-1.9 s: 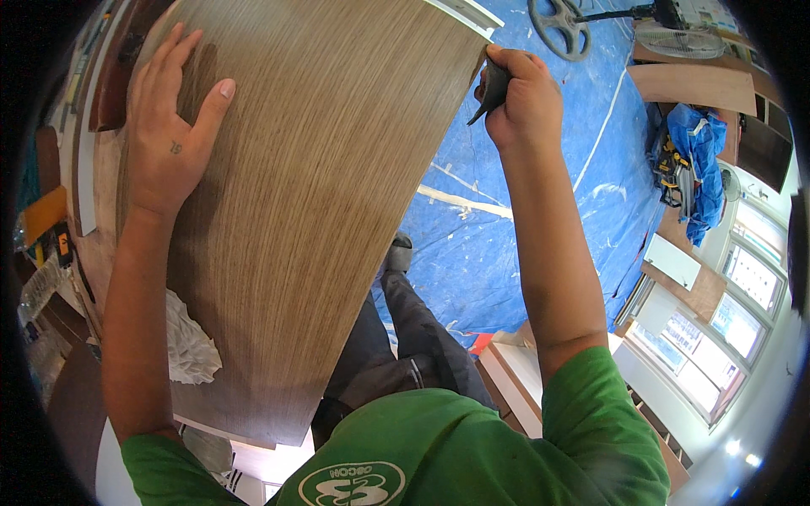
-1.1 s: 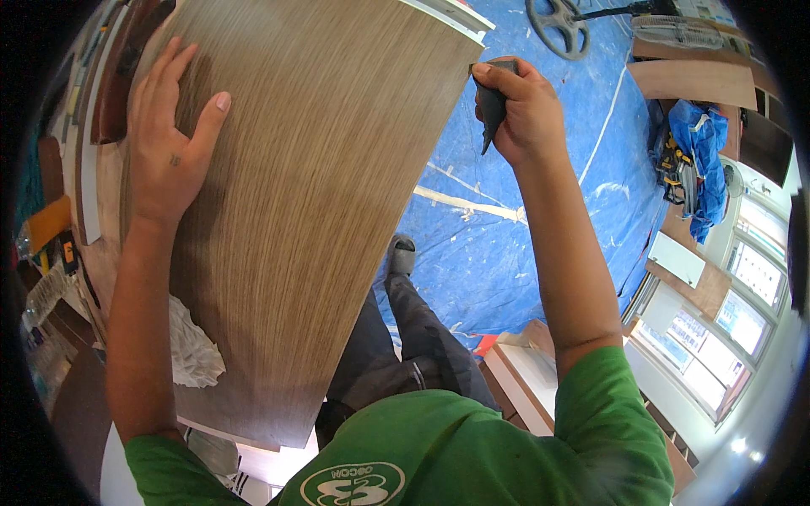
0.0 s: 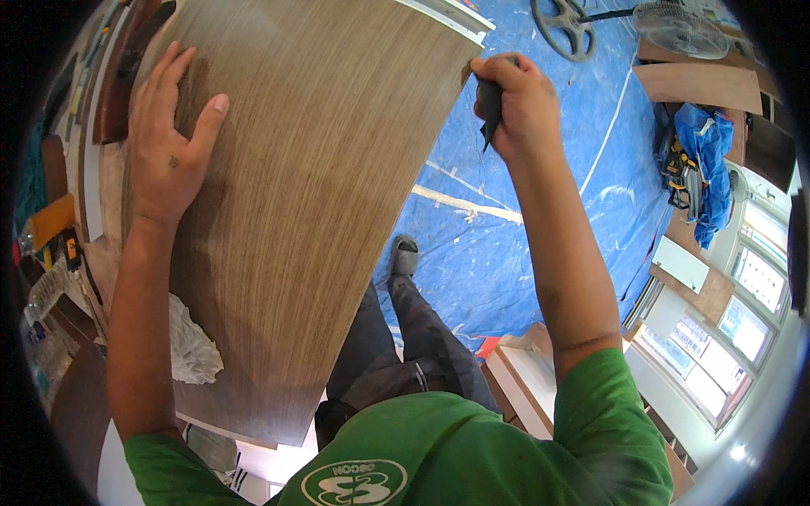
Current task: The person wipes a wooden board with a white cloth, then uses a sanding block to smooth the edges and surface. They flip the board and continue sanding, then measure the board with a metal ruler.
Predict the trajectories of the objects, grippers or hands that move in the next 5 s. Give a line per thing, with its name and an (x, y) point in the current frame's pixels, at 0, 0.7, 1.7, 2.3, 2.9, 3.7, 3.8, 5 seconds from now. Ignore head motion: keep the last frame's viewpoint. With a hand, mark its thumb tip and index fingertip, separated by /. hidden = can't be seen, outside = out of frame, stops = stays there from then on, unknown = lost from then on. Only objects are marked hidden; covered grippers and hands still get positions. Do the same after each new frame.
dark folded sandpaper: (490, 101) (495, 92) (478, 117) (466, 210) (478, 311) (475, 283) (475, 274) (386, 138)
left hand: (215, 99)/(189, 50) (214, 98)/(190, 49) (213, 99)/(189, 50) (217, 107)/(223, 61) (437, 101)/(459, 42) (354, 230)/(375, 163) (338, 232)/(354, 163) (247, 189)/(217, 126)
right hand: (476, 59)/(482, 57) (479, 55)/(485, 56) (471, 64)/(476, 71) (456, 190)/(455, 175) (463, 305)/(462, 287) (490, 275)/(466, 254) (488, 267)/(463, 244) (400, 171)/(400, 126)

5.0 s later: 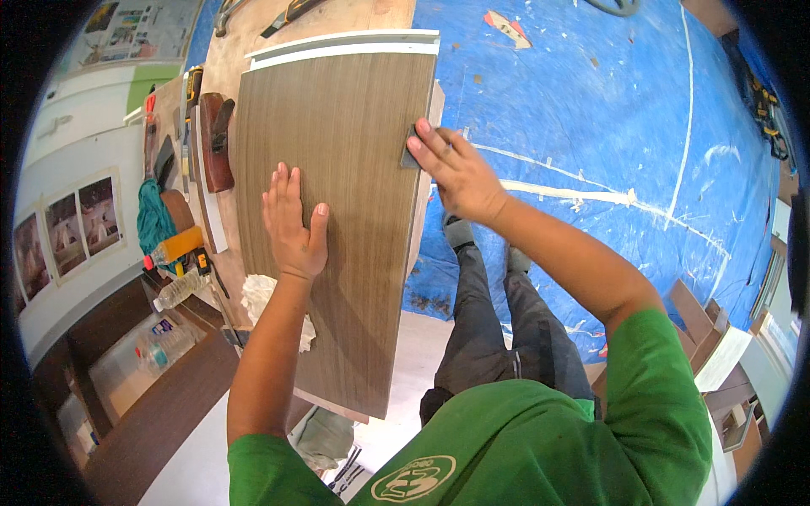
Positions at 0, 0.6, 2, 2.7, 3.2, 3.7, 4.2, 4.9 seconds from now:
dark folded sandpaper: (413, 148) (415, 134) (431, 66) (428, 109) (471, 137) (448, 113) (466, 83) (461, 74)
right hand: (442, 170)/(407, 137) (447, 151)/(403, 128) (454, 104)/(426, 59) (453, 143)/(422, 98) (461, 168)/(460, 118) (439, 124)/(440, 120) (440, 97)/(454, 78) (433, 99)/(452, 63)

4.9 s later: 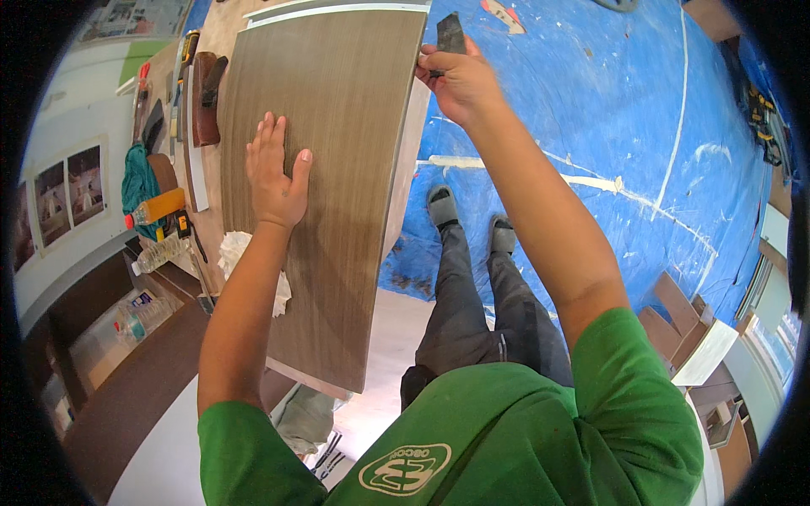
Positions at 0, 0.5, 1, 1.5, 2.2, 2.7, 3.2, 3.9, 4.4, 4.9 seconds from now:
dark folded sandpaper: (449, 38) (449, 31) (448, 30) (417, 38) (401, 90) (400, 93) (399, 161) (561, 129) (592, 167) (551, 178)
right hand: (421, 59)/(441, 29) (418, 55)/(437, 25) (414, 59)/(437, 20) (456, 58)/(412, 22) (439, 118)/(396, 88) (438, 126)/(393, 83) (441, 190)/(388, 159) (565, 127)/(556, 104) (603, 169)/(594, 149) (559, 188)/(550, 138)

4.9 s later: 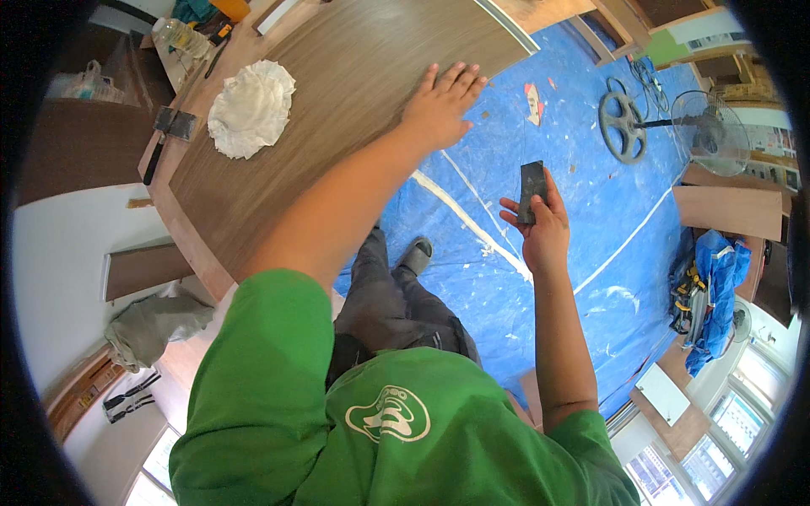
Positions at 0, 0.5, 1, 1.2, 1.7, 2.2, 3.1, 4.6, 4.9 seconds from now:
dark folded sandpaper: (532, 191) (511, 72) (444, 121) (422, 138) (409, 145) (392, 159) (340, 240) (425, 134) (455, 100)
left hand: (471, 122)/(482, 78) (362, 235)/(381, 190) (292, 167)/(300, 121) (292, 166)/(301, 122) (295, 155)/(303, 116) (294, 157)/(298, 116) (296, 155)/(299, 114) (292, 152)/(302, 115) (292, 149)/(302, 114)
right hand: (536, 197)/(544, 168) (512, 93)/(513, 66) (444, 153)/(438, 112) (429, 175)/(419, 131) (414, 194)/(396, 146) (402, 197)/(383, 156) (343, 267)/(314, 232) (432, 172)/(413, 133) (471, 132)/(447, 91)

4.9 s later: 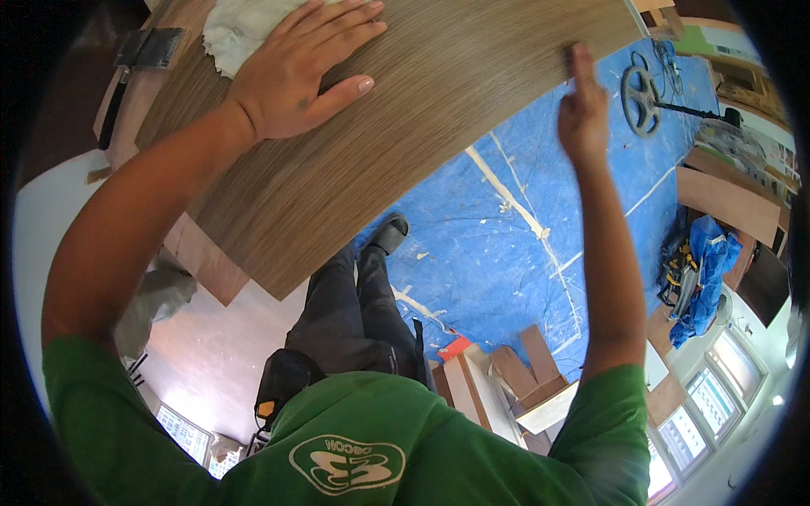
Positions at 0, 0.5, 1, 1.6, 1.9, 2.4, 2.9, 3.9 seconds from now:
dark folded sandpaper: (573, 58) (545, 72) (461, 220) (466, 231) (473, 272) (404, 265) (363, 243) (408, 249)
left hand: (357, 73)/(383, 21) (360, 79)/(370, 22) (358, 79)/(372, 23) (372, 124)/(415, 74) (321, 339)/(368, 319) (330, 147)/(351, 86) (355, 87)/(364, 30) (354, 78)/(363, 17)
right hand: (576, 97)/(575, 47) (544, 110)/(543, 63) (446, 248)/(448, 202) (473, 241)/(478, 204) (479, 281)/(484, 255) (387, 283)/(417, 248) (346, 269)/(349, 234) (418, 247)/(429, 233)

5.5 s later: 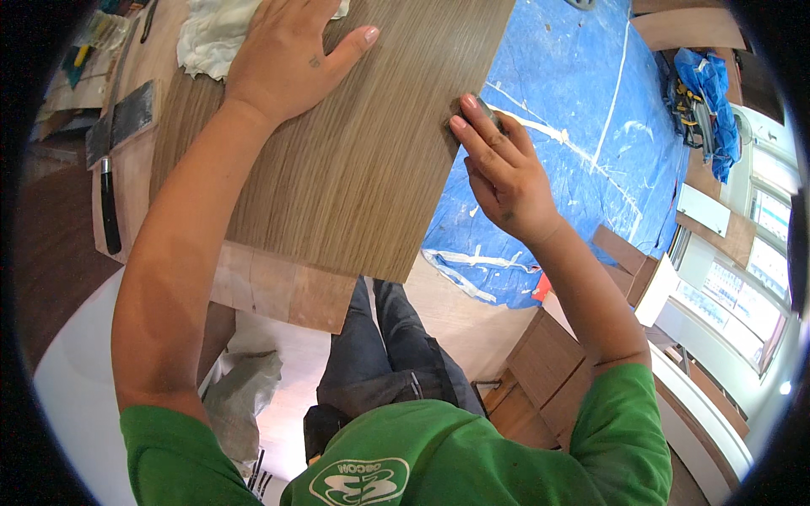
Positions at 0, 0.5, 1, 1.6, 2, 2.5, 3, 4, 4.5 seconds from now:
dark folded sandpaper: (481, 115) (511, 3) (493, 38) (437, 208) (439, 211) (460, 114) (445, 212) (463, 275) (469, 235)
left hand: (360, 30)/outside (359, 28)/outside (364, 26)/outside (356, 26)/outside (360, 23)/outside (363, 20)/outside (364, 19)/outside (390, 79)/(399, 19) (408, 272)/(427, 168)
right hand: (475, 157)/(454, 115) (528, 45)/outside (505, 89)/(488, 36) (452, 222)/(412, 188) (459, 227)/(419, 194) (478, 169)/(447, 129) (452, 248)/(410, 224) (461, 297)/(464, 259) (466, 246)/(464, 206)

